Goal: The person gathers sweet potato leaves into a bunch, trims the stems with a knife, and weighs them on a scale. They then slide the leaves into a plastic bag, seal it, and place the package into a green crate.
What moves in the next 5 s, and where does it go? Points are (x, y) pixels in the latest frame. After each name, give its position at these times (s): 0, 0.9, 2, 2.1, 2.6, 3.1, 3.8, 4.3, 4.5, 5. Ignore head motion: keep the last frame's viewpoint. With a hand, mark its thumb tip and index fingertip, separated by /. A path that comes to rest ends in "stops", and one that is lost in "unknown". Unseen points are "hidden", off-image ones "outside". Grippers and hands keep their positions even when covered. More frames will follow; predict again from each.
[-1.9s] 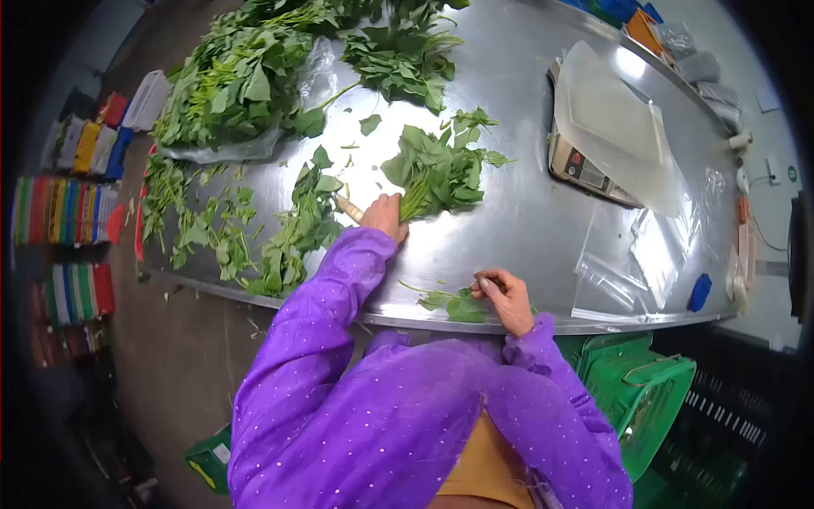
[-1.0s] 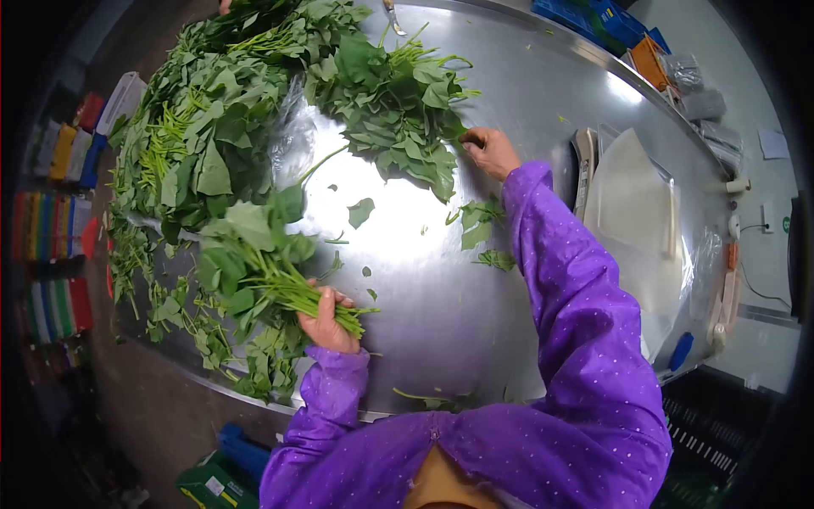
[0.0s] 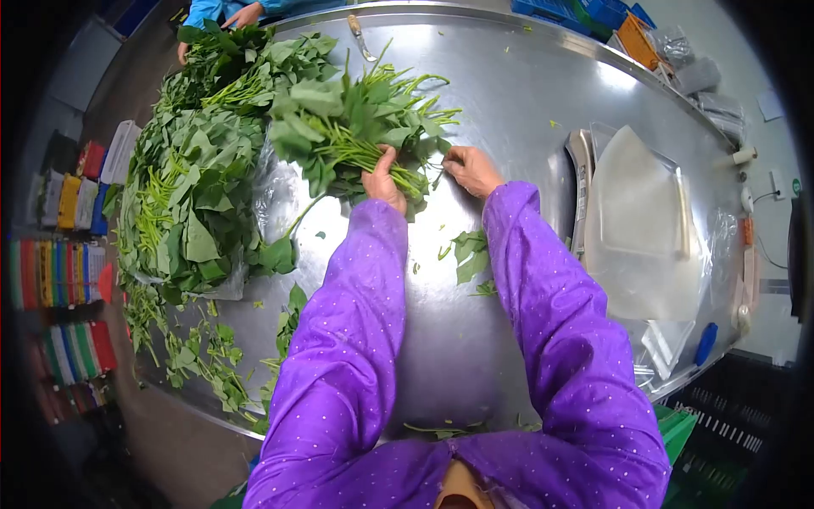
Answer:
bunch of sweet potato leaves: (343, 134) (332, 151) (336, 251) (332, 253) (323, 269) (314, 275) (338, 298) (244, 342) (321, 320) (294, 299)
single leafy sprig: (439, 159) (487, 267) (438, 262) (436, 235) (397, 252) (397, 252) (389, 295) (440, 262) (413, 263) (461, 260)
left hand: (392, 150)/(384, 147) (370, 178)/(367, 171) (397, 296)/(391, 278) (394, 304)/(387, 288) (375, 311)/(376, 303) (370, 328)/(369, 316) (393, 348)/(386, 332) (316, 355)/(308, 336) (368, 338)/(364, 317) (357, 336)/(337, 315)
right hand: (448, 165)/(447, 161) (506, 283)/(506, 282) (467, 253)/(465, 236) (496, 259)/(490, 244) (400, 313)/(400, 298) (391, 296)/(392, 279) (404, 337)/(398, 335) (418, 278)/(402, 278) (378, 316)/(368, 313) (399, 343)/(383, 335)

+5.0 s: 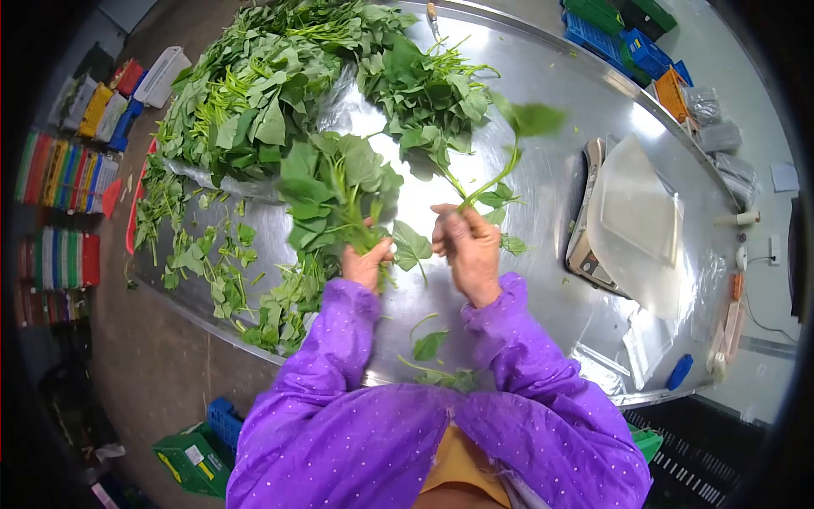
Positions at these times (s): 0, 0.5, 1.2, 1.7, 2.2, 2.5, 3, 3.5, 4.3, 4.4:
bunch of sweet potato leaves: (341, 197) (252, 231) (372, 216) (376, 214) (350, 199) (346, 151) (364, 150) (338, 157) (360, 168) (334, 194)
loose bunch of sweet potato leaves: (426, 92) (426, 92) (426, 92) (430, 95) (441, 107) (445, 107) (451, 108) (455, 87) (476, 115) (469, 100)
single leafy sprig: (509, 159) (441, 150) hidden hidden hidden hidden hidden hidden hidden hidden
left hand: (388, 242)/(373, 224) (296, 262)/(279, 248) (404, 258)/(407, 248) (409, 259)/(410, 251) (409, 220)/(403, 213) (404, 162)/(395, 163) (420, 168)/(408, 166) (395, 180)/(387, 177) (431, 197)/(418, 192) (396, 210)/(384, 207)
right hand: (450, 214)/(433, 213) (461, 188)/(470, 182) (488, 70)/(479, 41) (471, 83)/(458, 74) (455, 151)/(459, 142) (452, 155)/(451, 154) (458, 148)/(459, 147) (466, 140)/(468, 127) (452, 171)/(450, 163) (485, 160)/(481, 152)

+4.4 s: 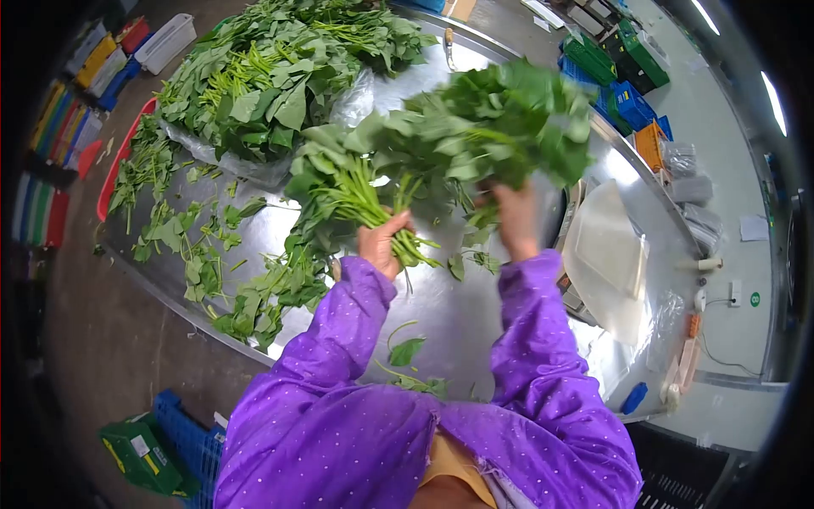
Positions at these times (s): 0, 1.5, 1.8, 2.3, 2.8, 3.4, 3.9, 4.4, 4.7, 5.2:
bunch of sweet potato leaves: (346, 188) (379, 230) (380, 223) (364, 227) (365, 219) (379, 223) (368, 238) (377, 240) (349, 248) (308, 242)
loose bunch of sweet potato leaves: (499, 127) hidden hidden hidden hidden hidden hidden hidden (448, 242) (524, 236)
left hand: (404, 214)/(392, 210) (404, 286)/(410, 275) (418, 285)/(416, 262) (385, 268)/(401, 252) (390, 284)/(392, 257) (391, 290)/(398, 270) (385, 296)/(390, 278) (385, 291)/(385, 278) (379, 286)/(386, 282) (379, 298)/(374, 272)
right hand: (495, 181)/(491, 174) (424, 275)/(428, 321) (398, 249)/(401, 232) (422, 324)/(419, 328) (386, 285)/(399, 285) (407, 268)/(395, 276) (416, 265)/(403, 269) (409, 277)/(404, 271) (435, 268)/(425, 267) (462, 239)/(458, 246)

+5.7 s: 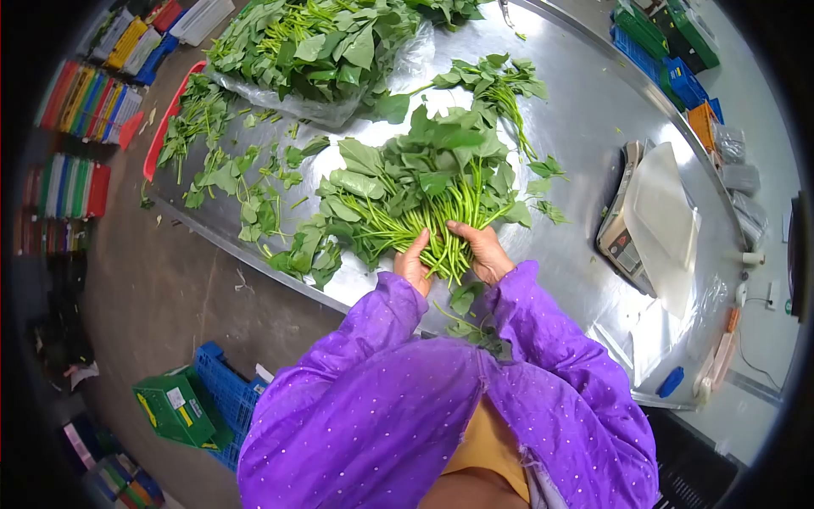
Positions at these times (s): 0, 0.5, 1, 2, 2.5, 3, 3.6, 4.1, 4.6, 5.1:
bunch of sweet potato leaves: (413, 191) (395, 202) (374, 192) (461, 186) (461, 188) (464, 190) (459, 196) (558, 165) (732, 311) (685, 193)
loose bunch of sweet potato leaves: (468, 178) (487, 195) (489, 181) hidden hidden hidden hidden hidden hidden hidden
left hand: (422, 233)/(427, 227) (427, 237)/(434, 233) (412, 229)/(413, 223) (458, 220)/(462, 209) (468, 245)/(465, 230) (440, 227)/(454, 228) (455, 285)/(462, 273) (489, 296)/(499, 247) (630, 202)/(609, 215) (638, 216)/(634, 226)
right hand: (451, 226)/(448, 219) (472, 232)/(458, 234) (491, 221)/(487, 215) (478, 228)/(476, 218) (469, 242)/(459, 235) (454, 239)/(446, 232) (454, 283)/(440, 266) (536, 262)/(524, 248) (708, 313)/(703, 305) (675, 237)/(676, 239)

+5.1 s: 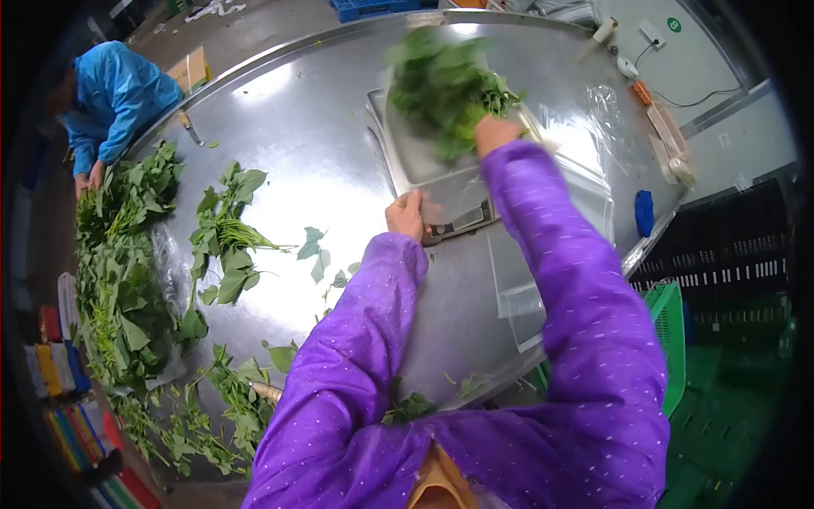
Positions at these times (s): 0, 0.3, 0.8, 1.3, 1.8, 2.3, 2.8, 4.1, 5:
bunch of sweet potato leaves: (452, 89) (440, 104) (434, 113) stops
small bunch of sweet potato leaves: (229, 232) (229, 232) (229, 232) (225, 226) (233, 227) (239, 201) (279, 256) (472, 65) hidden
left hand: (417, 187)/(426, 196) (405, 194)/(417, 204) (289, 282)/(295, 277) (212, 280)/(214, 275) (217, 216)/(214, 215) (164, 219)/(172, 215) (303, 296)/(329, 288) (372, 297)/(375, 281) (359, 247)/(365, 240)
right hand: (489, 139)/(494, 137) (483, 145)/(488, 139) (440, 184)/(441, 175) (252, 238)/(263, 225) (262, 240)/(273, 226) (292, 253)/(298, 253) (333, 327)/(334, 310) (501, 122)/(493, 126) (584, 182)/(578, 178)

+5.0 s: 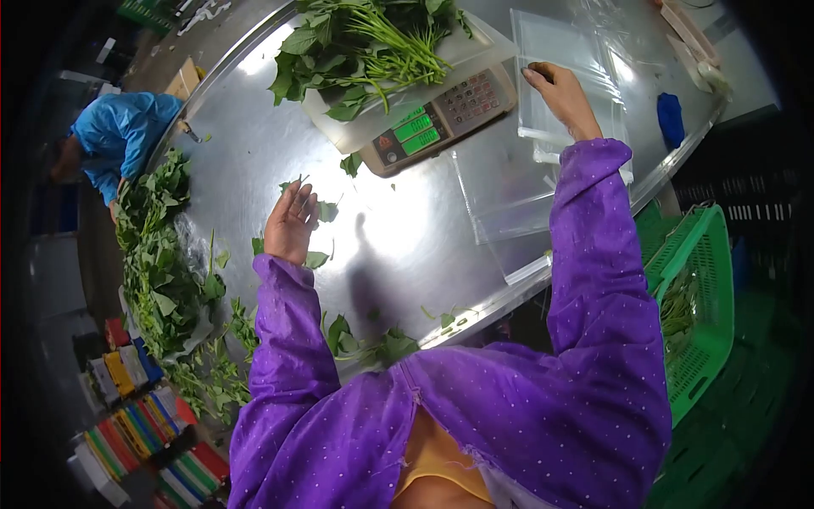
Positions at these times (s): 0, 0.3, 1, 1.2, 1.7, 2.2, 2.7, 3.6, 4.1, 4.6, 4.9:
bunch of sweet potato leaves: (362, 51) (362, 51) (362, 51) (362, 51) (362, 51) (360, 44) (395, 166) (411, 263) (425, 311) (434, 307) (432, 317)
small bunch of sweet potato leaves: hidden hidden outside (370, 20) hidden hidden hidden hidden hidden hidden hidden
translucent plastic sheet: (401, 83) (401, 83) (401, 83) (401, 83) (401, 83) (400, 83) (402, 234) (406, 314) (395, 301) (407, 309) (409, 313)
left hand: (286, 192)/(298, 184) (301, 158)/(308, 156) (292, 221)/(290, 220) (318, 245)/(310, 243) (272, 241)/(271, 238) (319, 120)/(323, 123) (301, 192)/(310, 191) (343, 246)/(348, 241) (395, 320)/(389, 302) (400, 376)/(401, 364) (379, 330)/(382, 330)
right hand: (529, 69)/(531, 69) (479, 26)/(478, 30) outside (387, 43)/(397, 48) (453, 16)/outside (477, 21)/(478, 28) (441, 320)/(434, 309) (410, 318)/(394, 302) (389, 332)/(375, 306) (423, 313)/(404, 265) (419, 317)/(421, 275)

